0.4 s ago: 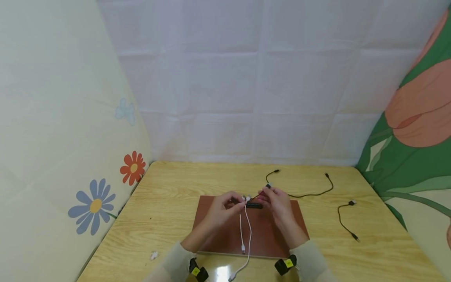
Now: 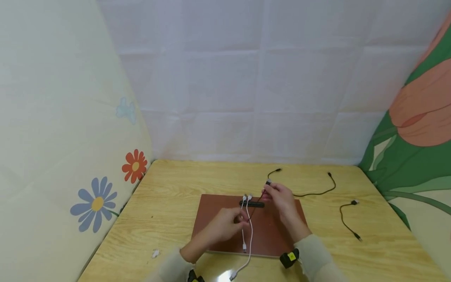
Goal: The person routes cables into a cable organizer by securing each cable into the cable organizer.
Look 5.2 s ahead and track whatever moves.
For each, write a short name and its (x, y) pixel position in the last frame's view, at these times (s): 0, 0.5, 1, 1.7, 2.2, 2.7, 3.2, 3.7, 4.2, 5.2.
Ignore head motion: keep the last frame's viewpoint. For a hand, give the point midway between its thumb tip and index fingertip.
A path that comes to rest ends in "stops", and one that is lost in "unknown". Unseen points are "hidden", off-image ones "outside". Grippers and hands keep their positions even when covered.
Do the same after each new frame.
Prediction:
short black USB cable: (256, 205) (256, 214) (255, 218) stops
left hand: (250, 227) (255, 241) (256, 243) (257, 243) (255, 245) (255, 245) (254, 247) (257, 247) stops
right hand: (267, 188) (260, 196) (255, 198) stops

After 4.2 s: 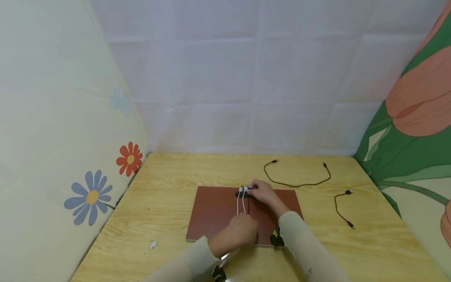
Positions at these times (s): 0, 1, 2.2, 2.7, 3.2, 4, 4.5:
left hand: (252, 238) (253, 236) (230, 203) stops
right hand: (252, 192) (252, 190) (254, 188) (255, 188) (255, 188) (287, 180) (293, 178)

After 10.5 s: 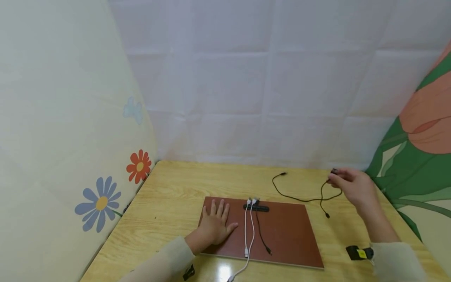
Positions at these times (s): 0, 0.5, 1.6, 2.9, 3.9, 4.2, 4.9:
short black USB cable: (322, 193) (302, 195) (274, 200) (265, 204) (263, 216) (262, 219) (263, 222)
right hand: (333, 175) (313, 178) (284, 183) (274, 190) (266, 195) (263, 200) (262, 202)

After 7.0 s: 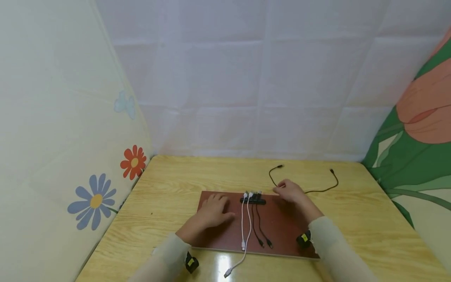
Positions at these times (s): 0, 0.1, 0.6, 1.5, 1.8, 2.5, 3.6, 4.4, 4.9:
long black USB cable: (307, 192) (307, 192) (307, 192) (307, 192) (307, 192) (308, 187) (301, 187) (309, 191) (304, 201)
right hand: (279, 188) (282, 186) (288, 181) (283, 174) (285, 174) (280, 171) (289, 150) (301, 157) (308, 170)

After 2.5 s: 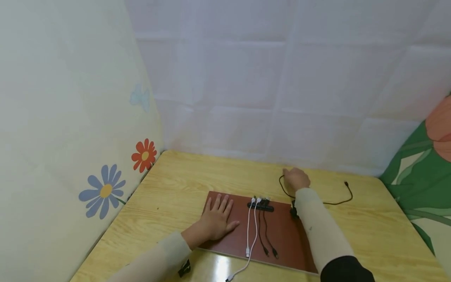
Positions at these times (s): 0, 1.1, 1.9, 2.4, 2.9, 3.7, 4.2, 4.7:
long black USB cable: (324, 203) (318, 203) (328, 210) (327, 223) (324, 241) (313, 261) (308, 259) (307, 253)
right hand: (290, 178) (303, 157) (315, 166) (322, 181) (310, 200) (291, 212) (289, 211) (284, 206)

